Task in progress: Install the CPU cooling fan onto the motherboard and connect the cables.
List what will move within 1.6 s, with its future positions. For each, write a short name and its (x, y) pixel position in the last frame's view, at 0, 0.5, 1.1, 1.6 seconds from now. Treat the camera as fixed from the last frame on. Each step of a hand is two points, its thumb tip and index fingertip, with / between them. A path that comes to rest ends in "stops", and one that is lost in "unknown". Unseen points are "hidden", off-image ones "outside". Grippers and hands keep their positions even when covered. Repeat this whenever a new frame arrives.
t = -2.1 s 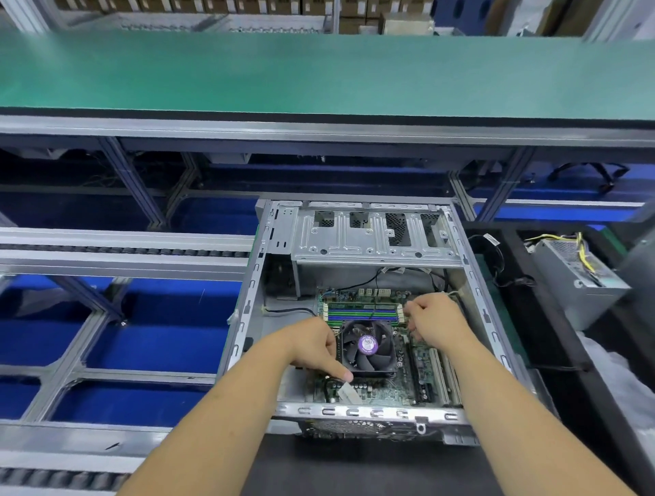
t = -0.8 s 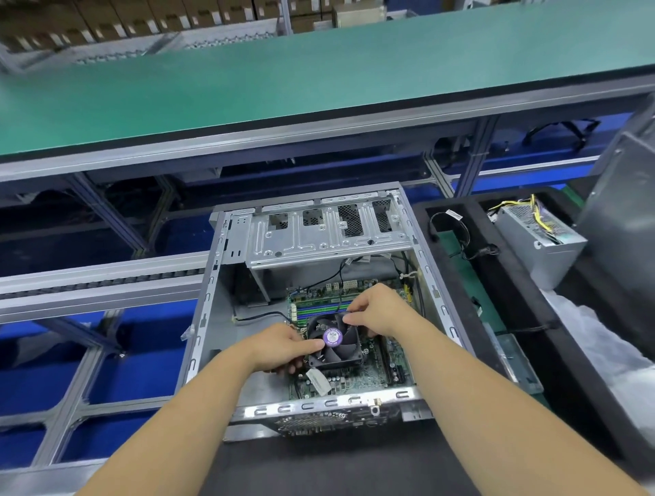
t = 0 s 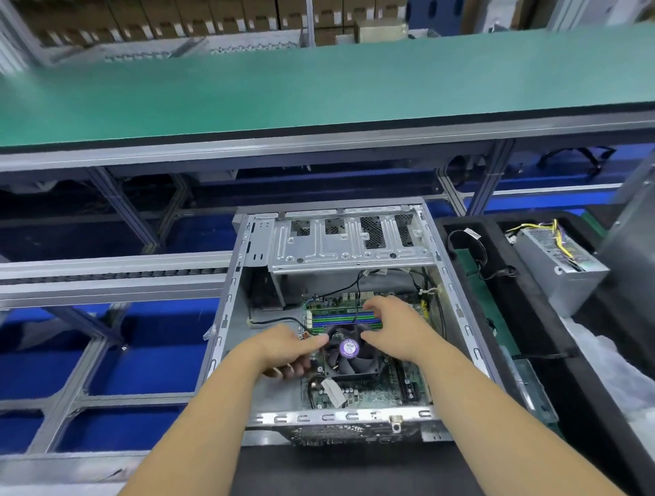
black CPU cooling fan: (349, 350) (340, 360) stops
thin fan power cable: (310, 333) (302, 334) (305, 320) (306, 334)
left hand: (327, 340)/(304, 368) (295, 331)/(301, 330) (291, 321)/(293, 315) (276, 364)/(281, 364)
right hand: (361, 331)/(363, 306) (307, 345)/(314, 340) (312, 313)/(300, 315) (312, 323)/(312, 331)

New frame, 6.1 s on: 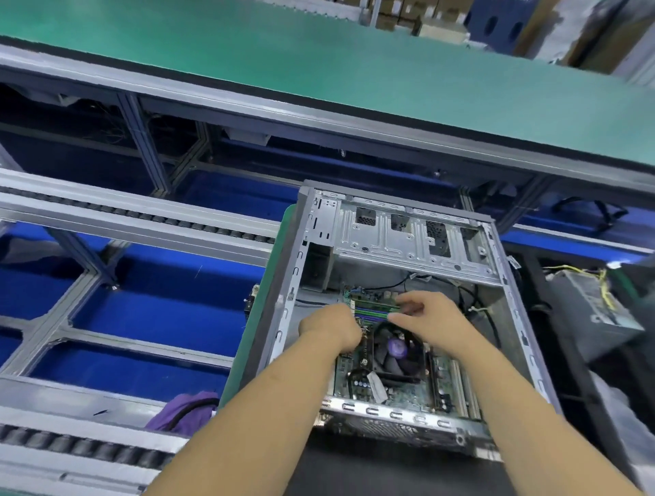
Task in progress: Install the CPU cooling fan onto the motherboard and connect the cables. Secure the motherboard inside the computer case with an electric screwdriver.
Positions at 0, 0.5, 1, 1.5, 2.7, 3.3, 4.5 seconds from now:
left hand: (346, 331)/(343, 333) (381, 329)/(347, 342) (380, 323)/(356, 342) (431, 309)/(434, 286) outside outside outside
right hand: (386, 319)/(392, 304) (408, 344)/(421, 358) (410, 335)/(445, 353) (431, 304)/(417, 268) outside outside outside

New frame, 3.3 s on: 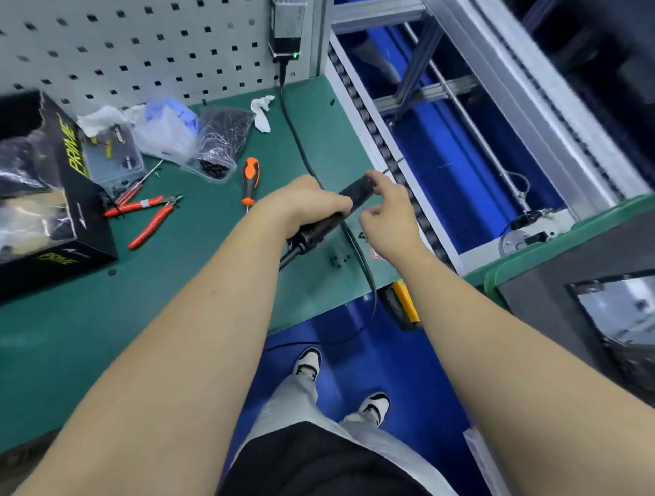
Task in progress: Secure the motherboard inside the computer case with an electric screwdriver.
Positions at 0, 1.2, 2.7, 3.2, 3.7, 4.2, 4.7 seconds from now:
black electric screwdriver: (330, 215) (446, 207) outside outside outside outside outside
left hand: (346, 212)/(329, 218) (438, 147)/(439, 156) outside outside outside outside outside
right hand: (372, 210)/(371, 169) (431, 192)/(469, 144) outside outside outside outside outside

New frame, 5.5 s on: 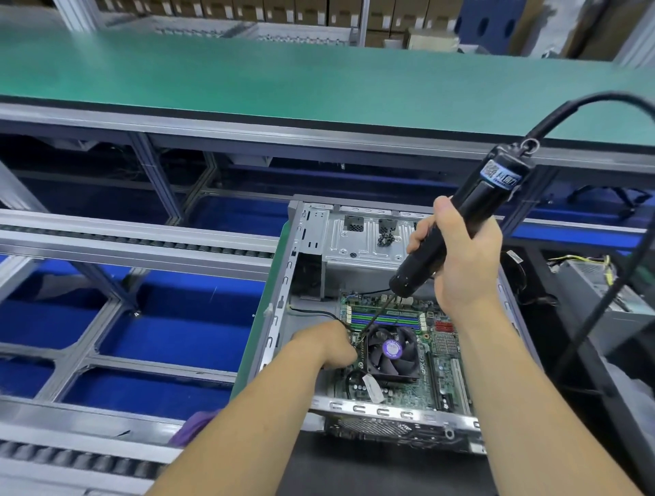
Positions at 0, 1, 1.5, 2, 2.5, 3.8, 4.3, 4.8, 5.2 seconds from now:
black electric screwdriver: (461, 220) (417, 210) (414, 212) (408, 213) (402, 217) (551, 187) (537, 225) (525, 233) (537, 225)
left hand: (339, 354)/(336, 354) (436, 365)/(419, 319) (431, 380)/(423, 326) (429, 379)/(422, 325) (428, 378)/(424, 328) (426, 382)/(405, 312) (425, 381)/(407, 317) stops
right hand: (434, 201)/(440, 213) (381, 217)/(386, 229) (374, 223)/(381, 239) (369, 225)/(377, 239) (363, 231)/(372, 251) (509, 168)/(508, 191) (499, 206)/(503, 225) (494, 218)/(486, 239) (503, 207)/(502, 227)

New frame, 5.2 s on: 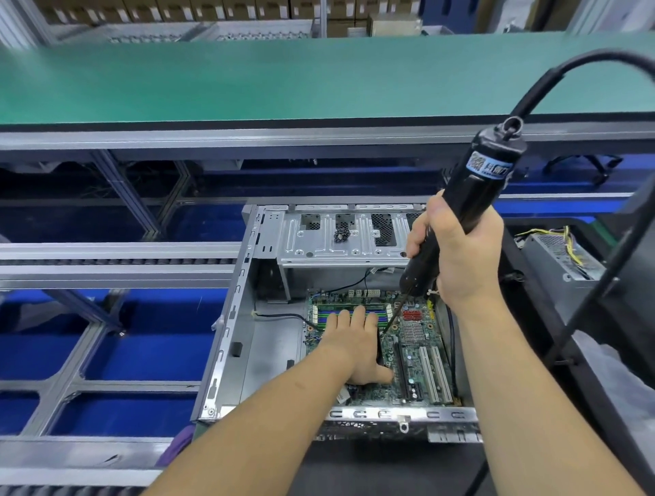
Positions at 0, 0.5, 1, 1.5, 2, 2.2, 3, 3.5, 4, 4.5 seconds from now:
black electric screwdriver: (461, 210) (409, 222) (420, 222) (426, 221) (424, 225) (430, 226) (475, 239) (459, 246) (463, 254) (447, 248)
left hand: (392, 374)/(373, 311) (392, 374)/(373, 311) (394, 375)/(372, 313) (395, 374)/(371, 312) (394, 374)/(372, 312) (394, 374)/(372, 312) (391, 380)/(375, 315) (390, 378)/(372, 321) (391, 377)/(372, 322) (389, 382)/(369, 326)
right hand: (427, 194)/(429, 214) (372, 237)/(383, 249) (382, 225)/(389, 244) (390, 225)/(393, 253) (386, 229)/(390, 257) (388, 233)/(392, 257) (434, 231)/(438, 253) (416, 252)/(421, 273) (416, 260)/(419, 274) (400, 256)/(407, 286)

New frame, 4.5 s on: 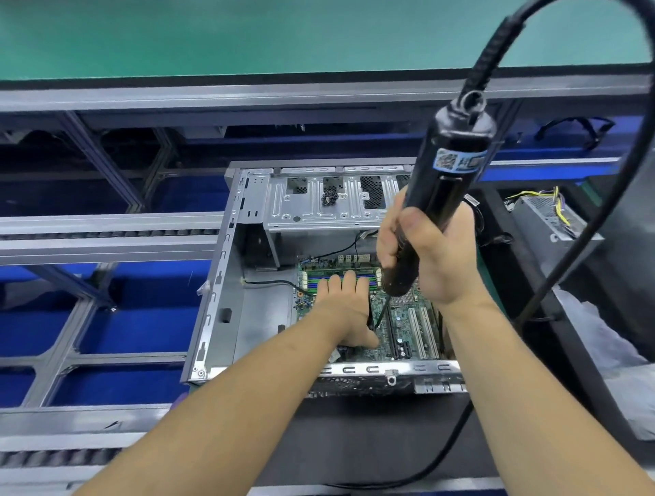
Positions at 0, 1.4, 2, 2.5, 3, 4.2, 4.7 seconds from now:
black electric screwdriver: (436, 199) (373, 193) (353, 203) (315, 206) (307, 211) (358, 198) (566, 137)
left hand: (379, 342)/(358, 290) (318, 330)/(304, 292) (316, 335)/(305, 301) (309, 340)/(300, 344) (314, 344)/(302, 341) (304, 333)/(295, 342) (387, 312)/(372, 269)
right hand: (387, 209)/(395, 242) (333, 181)/(334, 208) (312, 202)/(314, 234) (260, 216)/(284, 243) (252, 218)/(281, 250) (334, 186)/(320, 200) outside

